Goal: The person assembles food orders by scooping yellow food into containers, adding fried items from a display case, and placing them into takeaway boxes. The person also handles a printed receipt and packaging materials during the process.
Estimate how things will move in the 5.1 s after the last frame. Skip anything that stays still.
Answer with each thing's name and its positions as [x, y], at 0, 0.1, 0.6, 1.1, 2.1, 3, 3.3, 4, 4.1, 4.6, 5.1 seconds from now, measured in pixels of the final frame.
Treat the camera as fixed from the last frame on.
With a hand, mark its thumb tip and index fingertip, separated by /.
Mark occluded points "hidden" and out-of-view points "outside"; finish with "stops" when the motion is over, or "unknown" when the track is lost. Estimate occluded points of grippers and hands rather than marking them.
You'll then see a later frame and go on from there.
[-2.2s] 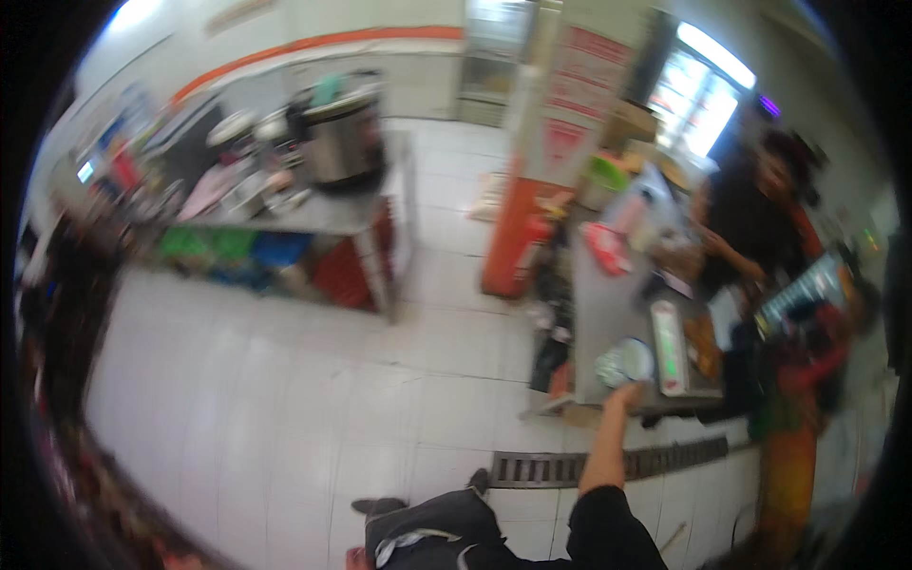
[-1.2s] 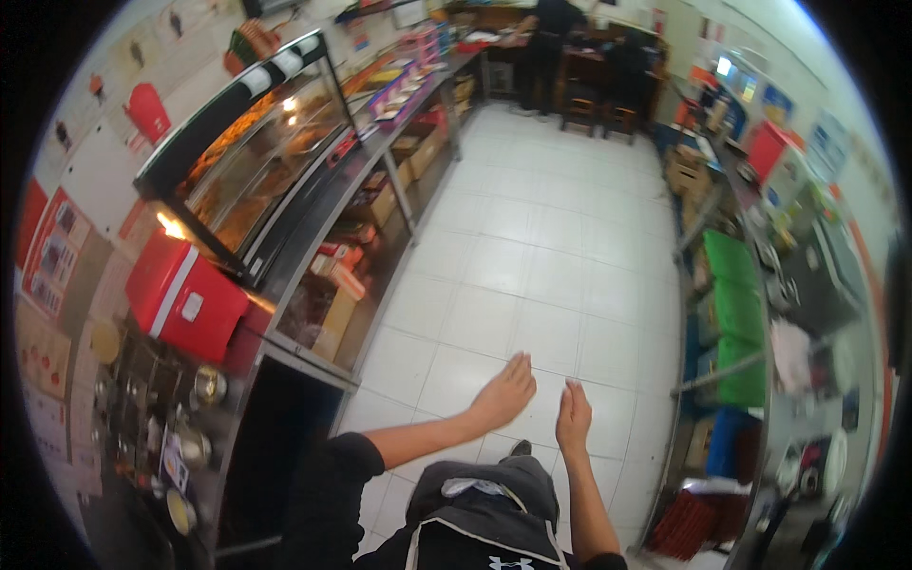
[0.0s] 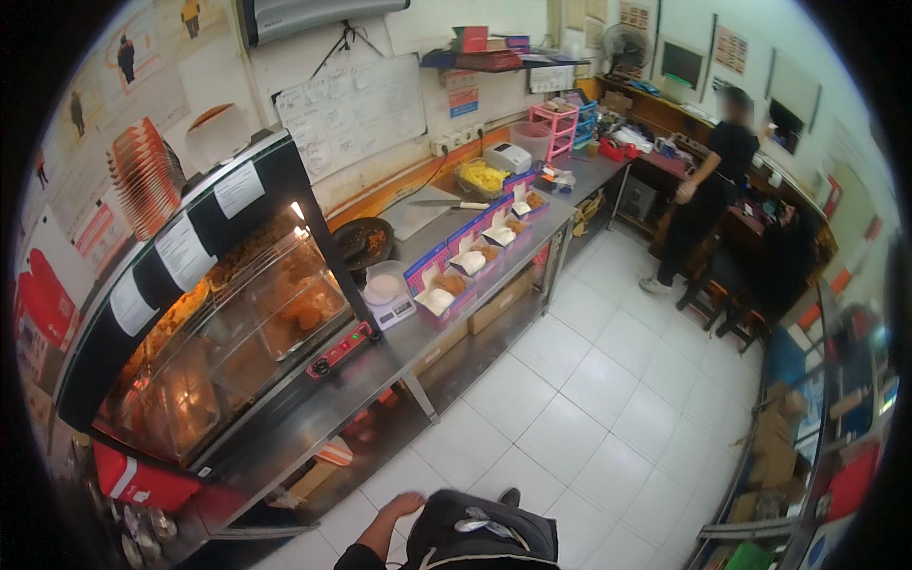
short printed receipt: [239, 188] [239, 188] [239, 188] [239, 188] hidden [458, 169] [478, 163] [533, 179] [547, 185] [580, 197] [574, 184]
left hand: [429, 499]/[423, 500] [443, 474]/[440, 472] [425, 359]/[427, 357] [225, 222]/[214, 233] [316, 191]/[308, 191] [451, 184]/[450, 186] [471, 173]/[471, 176] [542, 191]/[539, 195] [556, 190]/[554, 195] [550, 204]/[547, 208] [540, 209]/[536, 212]
right hand: [560, 537]/[557, 543] [585, 498]/[583, 504] [582, 319]/[581, 323] [536, 316]/[540, 321] [563, 342]/[567, 350] [503, 202]/[494, 200] [499, 170]/[492, 158] [541, 184]/[537, 180] [557, 190]/[553, 186] [583, 201]/[582, 199] [567, 193]/[567, 186]

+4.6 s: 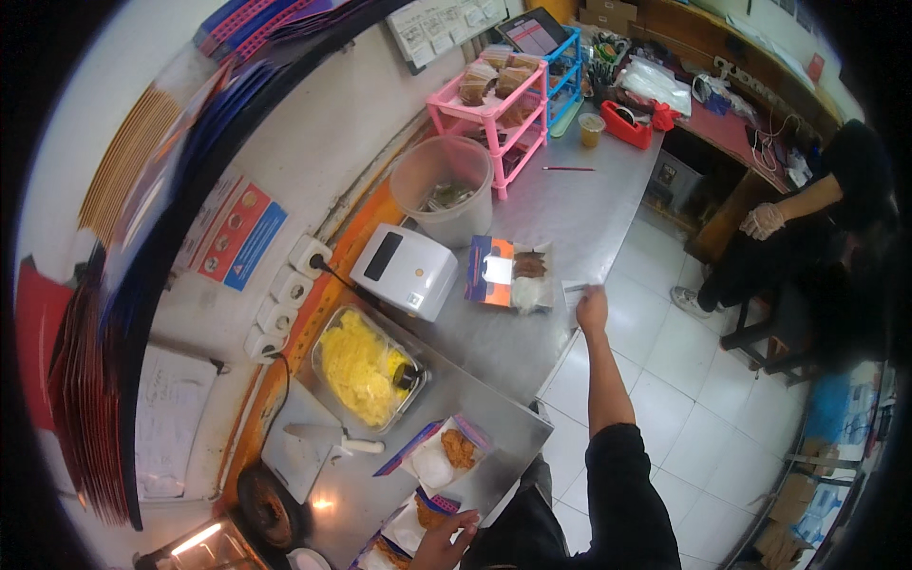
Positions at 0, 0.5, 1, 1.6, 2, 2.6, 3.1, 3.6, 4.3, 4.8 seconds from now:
blue and orange takeaway box: [510, 275] [510, 275] [534, 243] hidden hidden [474, 344] stops
black serving spoon: [406, 376] [406, 376] [406, 376] [406, 376] [406, 376] [406, 376] [406, 376] [421, 349] [413, 330] [408, 330]
left hand: [472, 525]/[472, 512] [453, 530]/[452, 519] [441, 551]/[439, 540] outside unknown
right hand: [585, 300]/[583, 291] [547, 317]/[546, 297] [572, 282]/[572, 274] [406, 442]/[398, 422] [359, 499]/[349, 484] outside [346, 568]/[340, 562] [428, 352]/[424, 335] [423, 339]/[416, 317] [418, 337]/[411, 317]

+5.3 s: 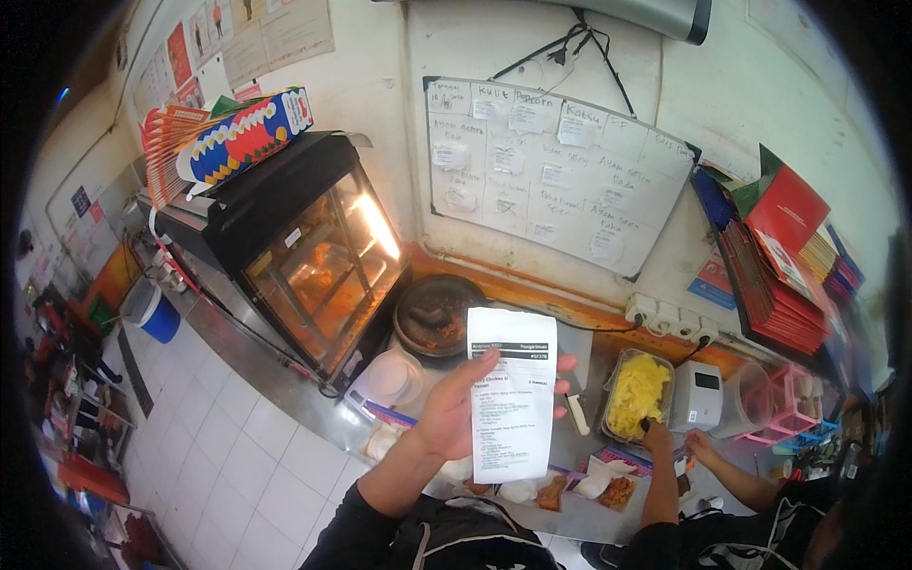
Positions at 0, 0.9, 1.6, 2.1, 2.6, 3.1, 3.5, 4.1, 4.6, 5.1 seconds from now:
long printed receipt: [512, 395] [488, 402] [499, 406] [470, 410] [477, 420] [511, 420] [508, 421] [495, 429] stops
black serving spoon: [646, 425] [646, 433] hidden hidden [636, 430] [671, 429] [695, 475] [708, 470] [630, 437] [647, 417]
left hand: [493, 347]/[549, 341] [463, 357]/[519, 349] [476, 359]/[511, 350] [445, 370]/[476, 353] [454, 381]/[487, 363] [495, 377]/[526, 368] [497, 375]/[525, 370] [483, 391]/[507, 383] [490, 394]/[519, 393] [493, 396]/[521, 397]
right hand: [647, 435]/[653, 424] [642, 436]/[650, 434] [653, 419]/[658, 413] [624, 430]/[633, 427] [625, 435]/[636, 425] [668, 421]/[662, 432] [695, 467]/[684, 476] [689, 479]/[709, 474] [635, 442]/[634, 433] [646, 428]/[652, 419]

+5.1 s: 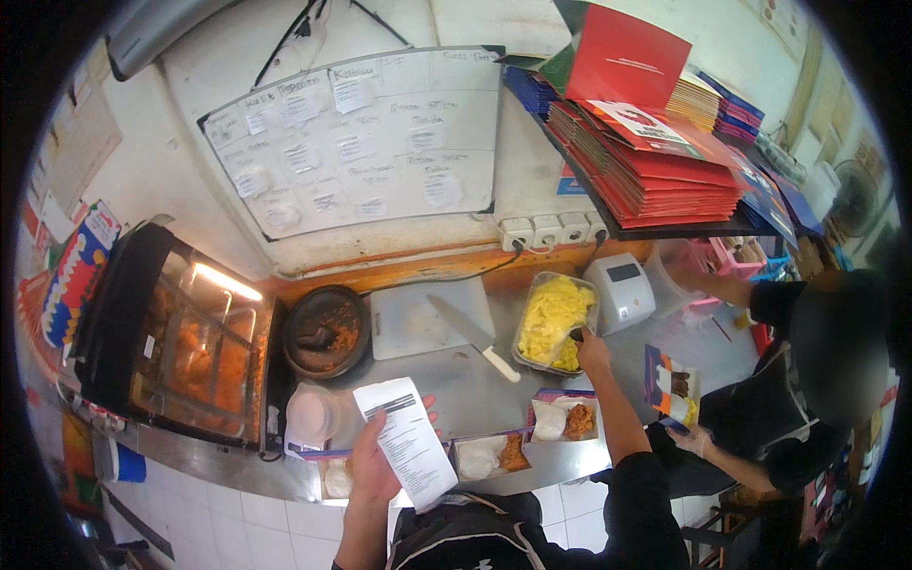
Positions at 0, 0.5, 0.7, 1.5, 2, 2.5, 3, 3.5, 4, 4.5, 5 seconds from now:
long printed receipt: [406, 442] [397, 443] [386, 450] [379, 455] [378, 461] [374, 460] [371, 462] [380, 457] [378, 450] [357, 451] [370, 451]
black serving spoon: [576, 335] [573, 350] [571, 361] [575, 351] [575, 352] [574, 353] [576, 353] [592, 347] [547, 396] [504, 437] [589, 354]
left hand: [378, 411]/[412, 394] [372, 409]/[416, 385] [355, 411]/[404, 387] [347, 414]/[401, 387] [340, 413]/[400, 388] [336, 411]/[396, 385] [336, 413]/[392, 385] [340, 409]/[401, 380] [339, 404]/[392, 375] [318, 408]/[362, 377] [319, 417]/[356, 382]
right hand: [581, 344]/[583, 332] [575, 353]/[579, 351] [576, 357]/[581, 359] [570, 355]/[580, 347] [570, 357]/[584, 347] [570, 355]/[584, 345] [572, 355]/[588, 343] [592, 355]/[596, 363] [498, 467]/[500, 470] [505, 452]/[517, 427] [585, 367]/[594, 356]

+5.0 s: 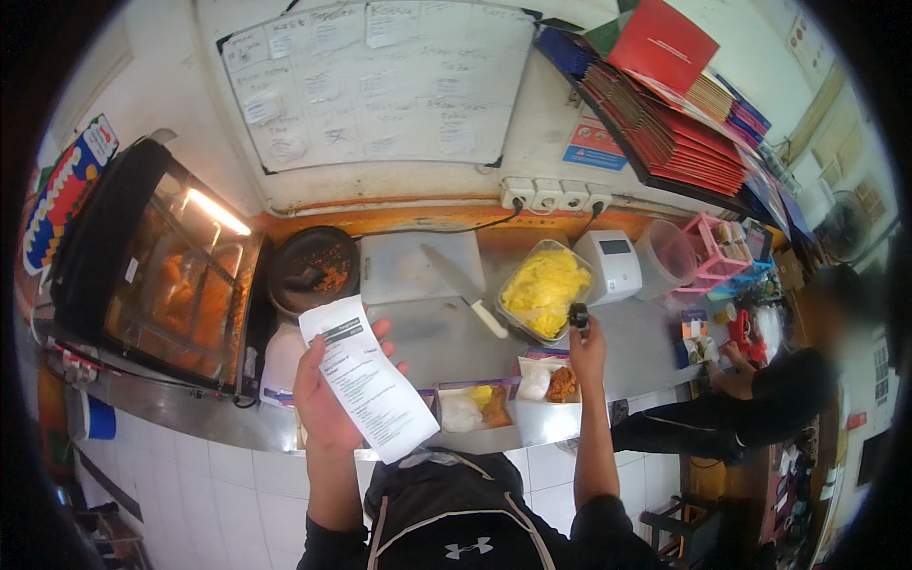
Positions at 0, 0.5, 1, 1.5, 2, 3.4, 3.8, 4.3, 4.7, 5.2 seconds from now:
long printed receipt: [369, 378] [393, 391] [407, 372] [397, 362] [478, 408] hidden [633, 385] stops
black serving spoon: [579, 316] [550, 323] stops
purple takeaway box of rice and chicken: [549, 380] [549, 380] [549, 380] [549, 380] [549, 380] [633, 358] [649, 346] stops
left hand: [313, 341]/[356, 307] [329, 366]/[357, 332] [355, 344]/[387, 320] [364, 332]/[401, 321] [471, 377]/[490, 383] [625, 384]/[624, 380] [597, 401]/[593, 399] [564, 420]/[561, 417] [576, 408]/[572, 406] [594, 368]/[585, 355]
right hand: [573, 329]/[583, 319] [548, 340]/[553, 340] [517, 403]/[513, 398] [492, 433]/[491, 426] [505, 424]/[501, 422] [628, 393]/[627, 394] [672, 277]/[678, 273] [697, 353]/[691, 355] [681, 293]/[677, 296] [632, 323]/[630, 326]

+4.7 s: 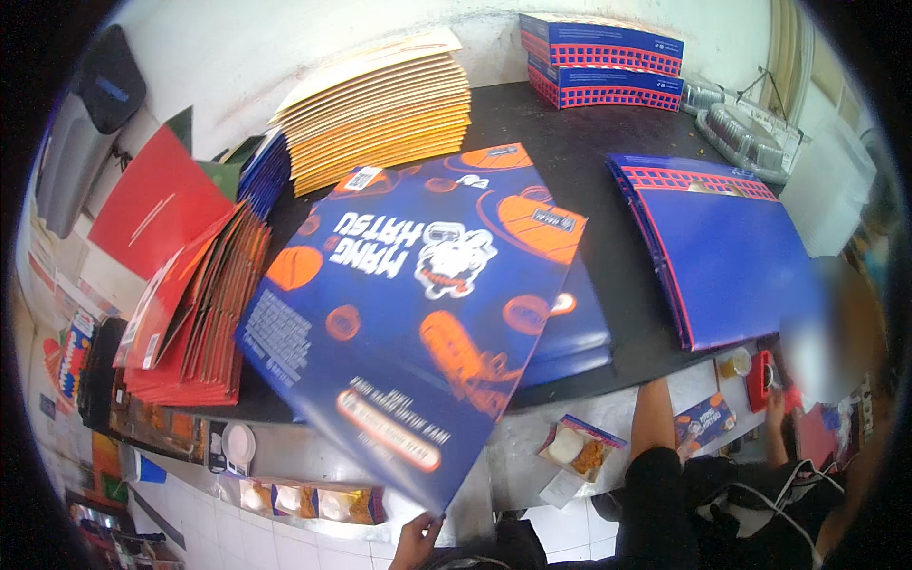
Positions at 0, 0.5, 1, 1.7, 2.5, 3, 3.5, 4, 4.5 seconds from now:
purple takeaway box of rice and chicken: [579, 447] [579, 447] [579, 447] [579, 447] [579, 447] [595, 440] [603, 433] [578, 446] hidden
purple takeaway box of rice and chicken: [348, 504] [348, 504] [350, 502] [349, 500] [478, 472] [526, 441] [559, 441] [539, 452] hidden
left hand: [440, 521]/[443, 517] [443, 492]/[446, 473] [339, 488]/[342, 485] [346, 508]/[325, 495] [451, 477]/[450, 477] [501, 455]/[497, 452] [544, 476]/[538, 462] [277, 503]/[277, 502] [313, 499]/[312, 494]
right hand: [658, 354]/[656, 356] [521, 435]/[522, 435] [533, 469]/[532, 469] [389, 507]/[402, 501] [526, 461]/[535, 453] [590, 463]/[594, 460] [616, 440]/[628, 425] [441, 501]/[438, 491] [370, 488]/[377, 484]

